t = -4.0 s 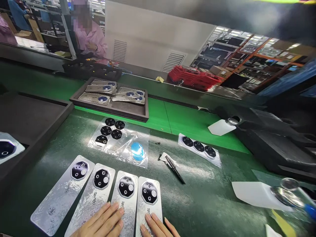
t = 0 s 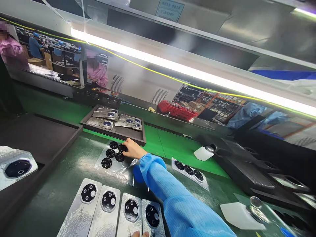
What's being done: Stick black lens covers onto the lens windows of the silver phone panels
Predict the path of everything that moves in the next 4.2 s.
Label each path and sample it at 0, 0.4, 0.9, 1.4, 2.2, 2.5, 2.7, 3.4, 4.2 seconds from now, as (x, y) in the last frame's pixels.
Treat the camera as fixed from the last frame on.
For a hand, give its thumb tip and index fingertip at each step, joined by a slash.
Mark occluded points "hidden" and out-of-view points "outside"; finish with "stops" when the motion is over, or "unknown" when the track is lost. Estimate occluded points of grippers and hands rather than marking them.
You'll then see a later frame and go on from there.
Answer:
silver phone back panel: (154, 229) (154, 229) (154, 229) (154, 229) (154, 229) (154, 229) (154, 229) (164, 223) (160, 222)
black round lens cover: (122, 148) (122, 148) (124, 146) (144, 147) (175, 203) (177, 201) (181, 199) (177, 187) (174, 193)
right hand: (122, 150)/(121, 145) (119, 150)/(118, 145) (120, 146)/(120, 142) (144, 152)/(139, 144) (176, 210)/(179, 193) (178, 209)/(184, 192) (182, 207)/(188, 191) (179, 194)/(180, 179) (177, 201)/(177, 184)

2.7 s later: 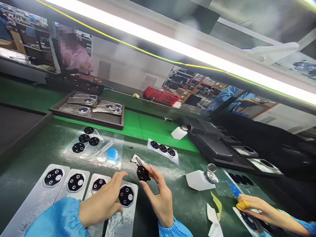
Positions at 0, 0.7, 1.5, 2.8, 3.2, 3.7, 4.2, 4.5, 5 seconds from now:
silver phone back panel: (121, 216) (126, 195) (123, 195) (121, 197) stops
black round lens cover: (143, 173) (141, 163) (137, 169) (125, 179) stops
left hand: (116, 206)/(127, 179) (122, 183)/(125, 175) (119, 181)/(123, 171) (119, 178)/(122, 171) (120, 179)/(123, 171) (121, 179)/(122, 172) (121, 178)/(123, 171) (121, 177)/(125, 171) (123, 176)/(126, 172)
right hand: (143, 180)/(150, 166) (141, 169)/(143, 156) (139, 175)/(139, 161) (131, 185)/(130, 168) (128, 187)/(127, 170) (127, 187)/(126, 170) (126, 186)/(126, 170) stops

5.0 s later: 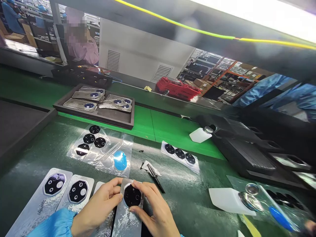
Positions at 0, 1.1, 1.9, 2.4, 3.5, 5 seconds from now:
silver phone back panel: (128, 216) (123, 217) (121, 217) (120, 215) stops
black round lens cover: (132, 196) (128, 197) (127, 196) (127, 192) (126, 192) (128, 195)
left hand: (131, 194)/(135, 186) (129, 186)/(133, 181) (126, 188)/(128, 179) (126, 184)/(128, 180) (128, 197)/(126, 176) (134, 197)/(140, 189)
right hand: (132, 204)/(133, 183) (129, 209)/(131, 184) (131, 201)/(134, 179) (138, 187)/(133, 186) (131, 196)/(130, 190) (142, 185)/(136, 198)

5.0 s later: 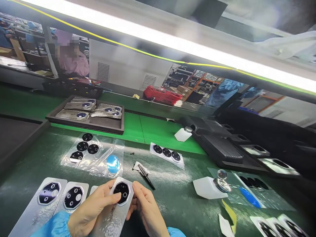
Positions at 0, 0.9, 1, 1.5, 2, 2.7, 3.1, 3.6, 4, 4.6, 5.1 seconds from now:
silver phone back panel: (113, 212) (118, 212) (116, 212) (113, 215) (113, 216) (112, 211) (108, 207) (107, 207) (105, 205) (107, 210) (107, 209)
black round lens cover: (121, 193) (124, 193) (124, 192) (123, 192) (122, 192) (117, 186) (117, 184) (117, 185) (115, 182) (117, 184) (116, 185)
left hand: (125, 193)/(131, 186) (125, 194)/(124, 174) (126, 193)/(126, 176) (125, 195)/(131, 192) (123, 192)/(129, 200) (117, 188)/(117, 172) (113, 186)/(113, 165) (113, 186)/(114, 166) (116, 186)/(113, 165) (120, 190)/(122, 171) (121, 191)/(117, 168)
right hand: (132, 182)/(128, 196) (133, 182)/(134, 195) (134, 180)/(131, 189) (132, 178)/(128, 182) (131, 177)/(127, 181) (127, 181)/(121, 181) (120, 188)/(115, 185) (118, 187)/(114, 185) (121, 183)/(113, 182) (126, 182)/(121, 173) (124, 184)/(120, 173)

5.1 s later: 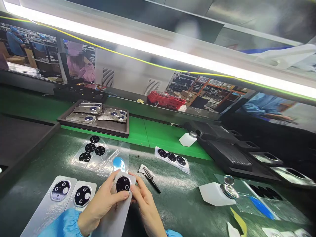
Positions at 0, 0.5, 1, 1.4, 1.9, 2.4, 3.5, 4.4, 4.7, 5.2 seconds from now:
silver phone back panel: (115, 207) (116, 178) (123, 163) (117, 163) (114, 157) (113, 151) (116, 152) (102, 176) stops
black round lens cover: (123, 185) (127, 180) (136, 172) (129, 170) (123, 166) (122, 162) (125, 162) (116, 177) stops
left hand: (128, 191)/(123, 169) (118, 183)/(128, 164) (132, 179)/(131, 177) (126, 172)/(125, 172) (119, 164)/(119, 166) (116, 160)/(117, 160) (118, 158)/(117, 155) (114, 186)/(106, 163) (113, 184)/(110, 173) (114, 181)/(109, 170)
right hand: (132, 184)/(127, 173) (128, 185)/(127, 181) (134, 178)/(133, 172) (127, 175)/(128, 172) (121, 170)/(120, 173) (119, 166)/(121, 165) (122, 166)/(123, 169) (123, 175)/(118, 169) (125, 174)/(117, 172) (128, 171)/(118, 171)

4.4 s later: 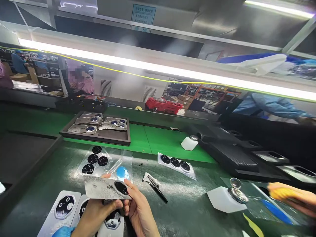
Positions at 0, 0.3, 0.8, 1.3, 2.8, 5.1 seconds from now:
silver phone back panel: (108, 188) (108, 189) (108, 188) (115, 203) (131, 209) hidden
black round lens cover: (121, 188) (122, 189) (122, 188) (129, 184) (133, 194) hidden
black tweezers: (157, 189) (157, 189) (157, 189) (157, 189) (157, 189) (160, 183)
left hand: (120, 199)/(110, 174) (119, 196)/(115, 184) (120, 193)/(114, 181) unknown
right hand: (128, 186)/(123, 179) (131, 184)/(122, 183) (133, 182)/(122, 182) (134, 184)/(134, 175) (136, 197)/(138, 191) (158, 183)/(155, 179)

